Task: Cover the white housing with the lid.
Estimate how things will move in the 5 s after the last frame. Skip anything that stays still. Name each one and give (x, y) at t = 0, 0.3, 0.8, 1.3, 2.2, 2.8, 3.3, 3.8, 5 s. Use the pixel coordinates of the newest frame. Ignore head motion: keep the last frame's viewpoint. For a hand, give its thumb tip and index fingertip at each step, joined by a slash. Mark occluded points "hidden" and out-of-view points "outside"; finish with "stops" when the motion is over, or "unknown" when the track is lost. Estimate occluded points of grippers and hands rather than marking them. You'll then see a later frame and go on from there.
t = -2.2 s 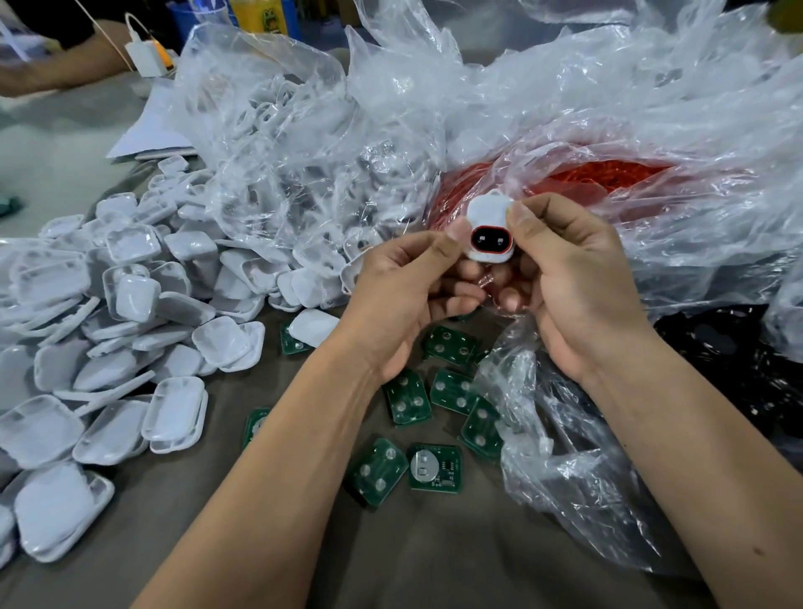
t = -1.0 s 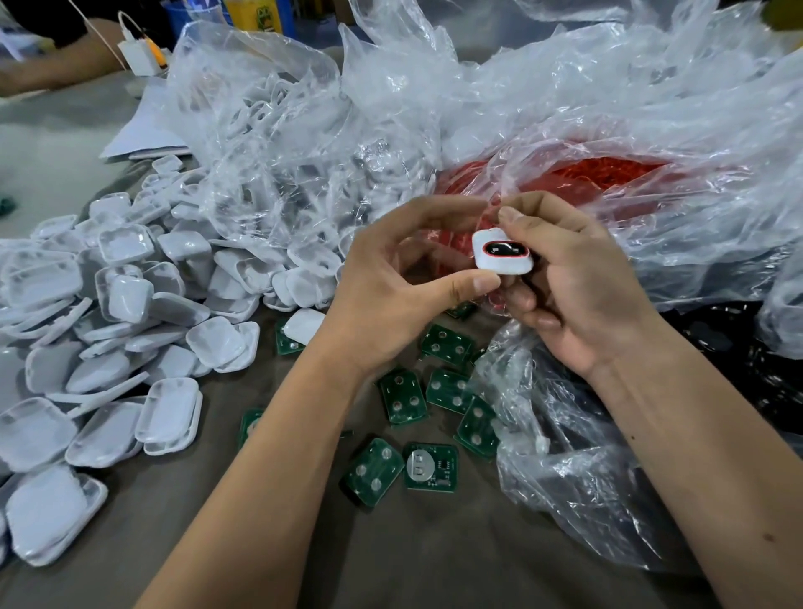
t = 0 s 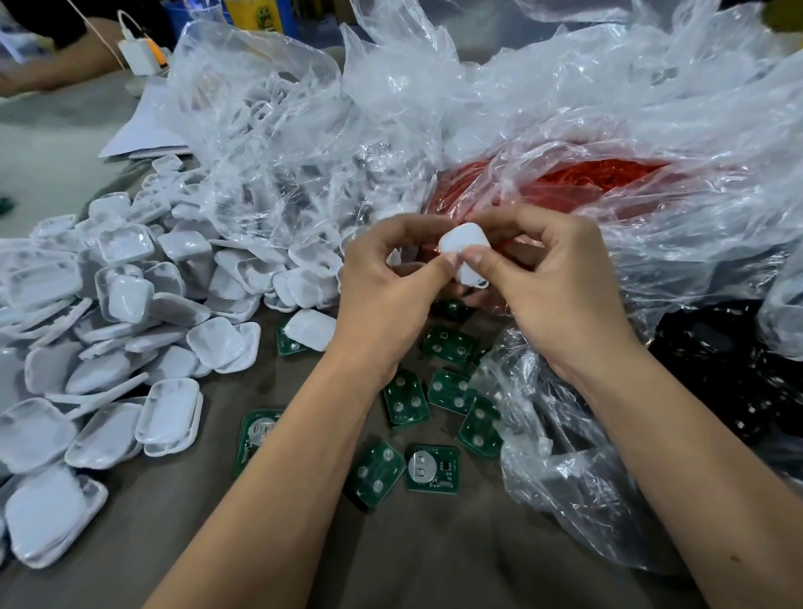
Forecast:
white housing with lid and black lens: (465, 252) (464, 264) (462, 273) (448, 257) (472, 254) (481, 244) (468, 48) (499, 45) hidden
left hand: (454, 257)/(450, 224) (454, 262)/(453, 250) (446, 267)/(453, 258) (425, 244)/(430, 242) (451, 256)/(449, 248) (382, 206)/(379, 187) (362, 227)/(332, 189) (372, 229)/(335, 188) (367, 206)/(340, 167)
right hand: (464, 253)/(467, 221) (459, 263)/(472, 247) (454, 271)/(469, 256) (437, 283)/(437, 245) (475, 264)/(461, 251) (475, 219)/(466, 228) (470, 31)/(460, 29) (487, 29)/(478, 30) (527, 22)/(507, 5)

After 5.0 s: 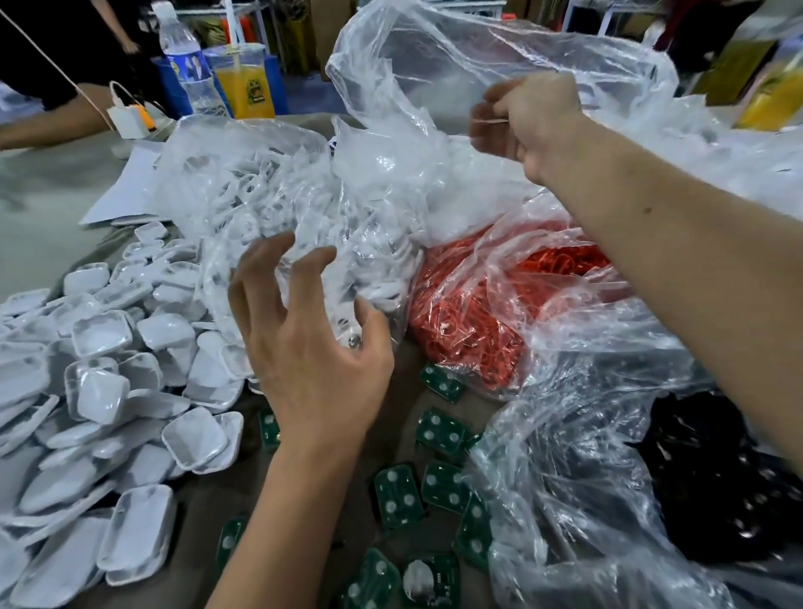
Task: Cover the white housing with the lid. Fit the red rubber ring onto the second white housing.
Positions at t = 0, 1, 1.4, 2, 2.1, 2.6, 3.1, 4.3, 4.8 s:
white housing with oval opening: hidden hidden hidden hidden hidden hidden hidden (276, 283) (469, 365)
clear plastic bag of white housings: (295, 226) (295, 226) (295, 226) (295, 226) (277, 229) (276, 237) (283, 237) (296, 230) (296, 230)
left hand: (358, 297)/(332, 260) (370, 305)/(371, 276) (303, 304)/(312, 283) (212, 292)/(227, 283) (208, 292)/(224, 282) (216, 271)/(239, 282) (273, 257)/(320, 289) (291, 275)/(288, 286) (483, 367)/(506, 344)
right hand: (505, 114)/(486, 101) (640, 393)/(675, 414) (421, 375)/(410, 380) (320, 351)/(332, 315) (316, 353)/(339, 318) (338, 245)/(340, 238) (333, 225)/(351, 254) (395, 318)/(381, 318) (600, 250)/(592, 253)

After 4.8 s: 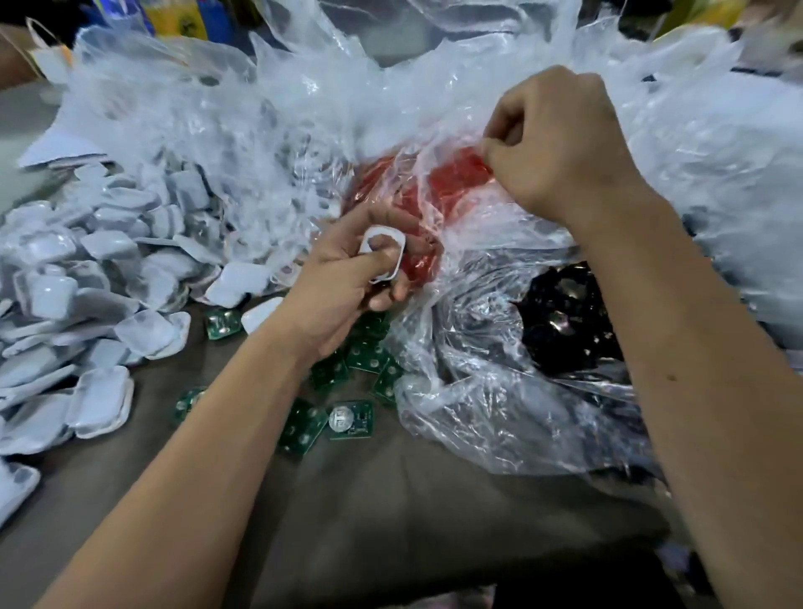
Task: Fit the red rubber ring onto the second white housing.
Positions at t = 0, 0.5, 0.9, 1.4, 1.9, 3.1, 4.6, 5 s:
white housing with oval opening: (381, 252) (372, 247) (348, 236) (347, 242) (341, 249) (336, 274) (324, 264) (327, 259)
red rubber ring: hidden hidden hidden hidden (377, 247) (372, 251) (357, 241) (353, 246)
left hand: (395, 255)/(410, 231) (387, 250)/(378, 234) (361, 245)/(366, 220) (351, 267)/(365, 228) (320, 259)/(340, 236) (362, 250)/(356, 247) (322, 210)/(349, 228) (272, 193)/(330, 218)
right hand: (486, 144)/(482, 148) (463, 159)/(452, 167) (473, 163)/(465, 144) (363, 219)/(350, 191) (377, 251)/(365, 211) (383, 238)/(378, 238) (373, 245)/(375, 228) (364, 244)/(358, 235)

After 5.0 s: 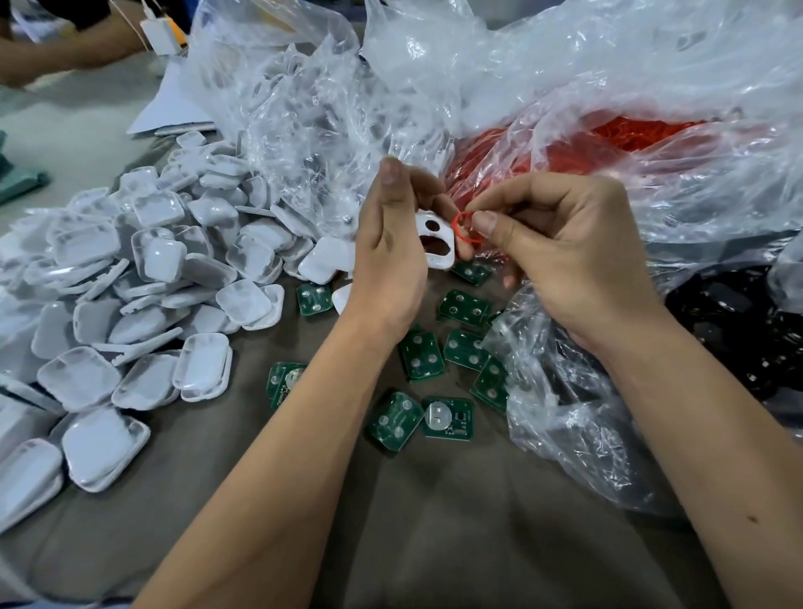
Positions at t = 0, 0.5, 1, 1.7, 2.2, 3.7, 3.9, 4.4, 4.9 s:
white housing with oval opening: (434, 240) (434, 237) (429, 237) (427, 239) (465, 230) (465, 227) (466, 228) (461, 229) (465, 235)
red rubber ring: (467, 227) (437, 246) (434, 248) (432, 251) (463, 238) (467, 237) (467, 238) (466, 240) (471, 250)
left hand: (387, 163)/(442, 195) (376, 174)/(426, 196) (379, 170)/(436, 210) (378, 170)/(437, 218) (420, 182)/(452, 198) (452, 221)/(447, 225) (454, 220)/(449, 226) (464, 232)/(449, 230) (455, 254)/(454, 237)
right hand: (478, 226)/(474, 215) (446, 239)/(447, 228) (444, 243)/(445, 237) (438, 248)/(440, 242) (475, 220)/(478, 211) (472, 225)/(476, 219) (474, 225)/(477, 220) (474, 226)/(475, 224) (478, 239)/(480, 233)

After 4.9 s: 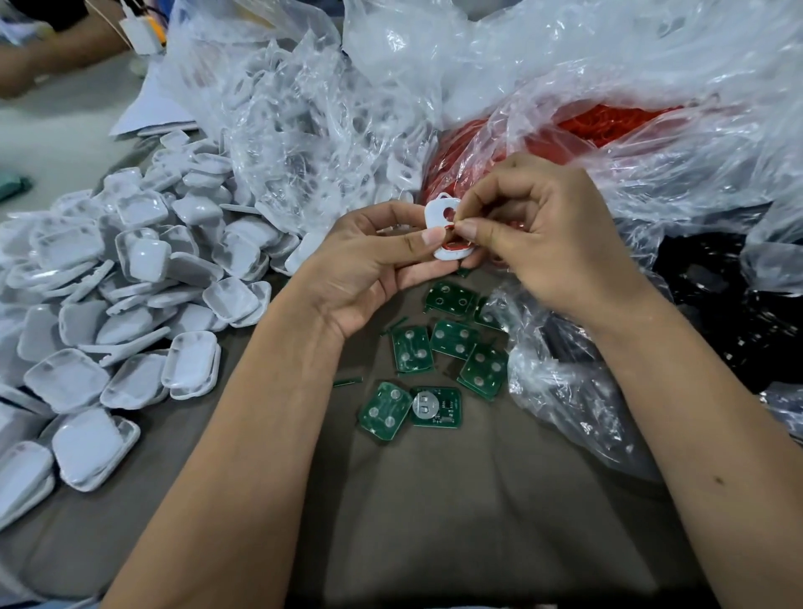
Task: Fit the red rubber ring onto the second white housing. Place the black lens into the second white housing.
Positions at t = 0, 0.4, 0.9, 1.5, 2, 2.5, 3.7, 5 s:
white housing with oval opening: (448, 226) (452, 216) (454, 216) (453, 219) (452, 218) (458, 221) (488, 237) (409, 228)
red rubber ring: (454, 241) (456, 229) (459, 229) (454, 230) (455, 230) hidden (488, 249) (416, 237)
left hand: (438, 245)/(437, 228) (439, 227)/(445, 215) (447, 232)/(443, 214) (445, 239)/(436, 221) (453, 250)/(433, 226) (452, 236)/(443, 231) (468, 222)/(499, 214) (423, 198)/(420, 206)
right hand: (461, 230)/(462, 224) (464, 218)/(463, 215) (467, 218)/(462, 217) (462, 229)/(459, 214) (463, 240)/(461, 215) (458, 226)/(470, 221) (707, 256)/(713, 244) (469, 235)/(459, 219)

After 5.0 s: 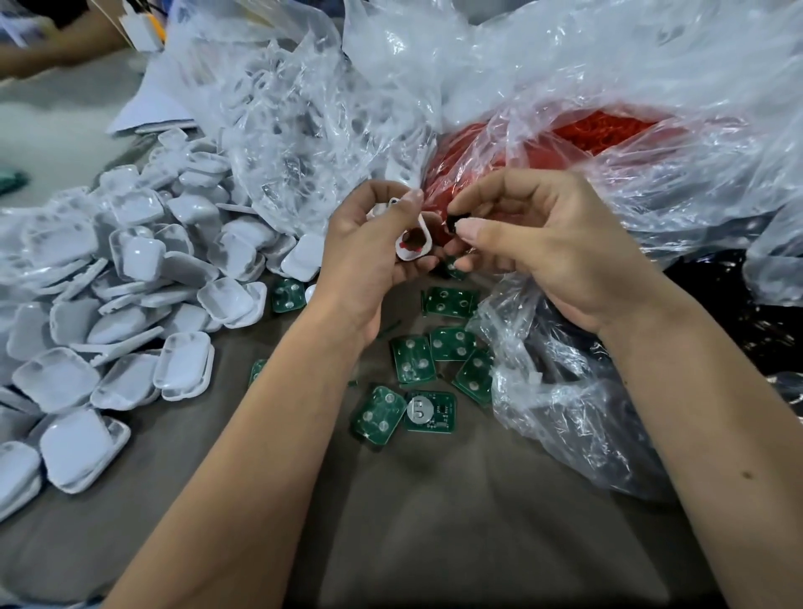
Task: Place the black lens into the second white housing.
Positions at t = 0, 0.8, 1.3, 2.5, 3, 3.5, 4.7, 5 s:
white housing with oval opening: (406, 231) (425, 230) (436, 230) (457, 220) (454, 221) (448, 220) (435, 203) (435, 209)
red rubber ring: (413, 240) (426, 238) (435, 236) (460, 237) (455, 233) (450, 230) hidden hidden
left hand: (420, 201)/(417, 209) (380, 182)/(414, 209) (425, 199)/(437, 200) (448, 201)/(448, 210) (439, 205)/(441, 211) (431, 204)/(435, 216) (433, 196)/(443, 201) (432, 200)/(446, 203)
right hand: (465, 239)/(456, 222) (470, 235)/(464, 210) (468, 228)/(468, 219) (451, 241)/(456, 225) (464, 228)/(461, 214) (478, 219)/(462, 212) (450, 209)/(454, 186) (453, 204)/(448, 195)

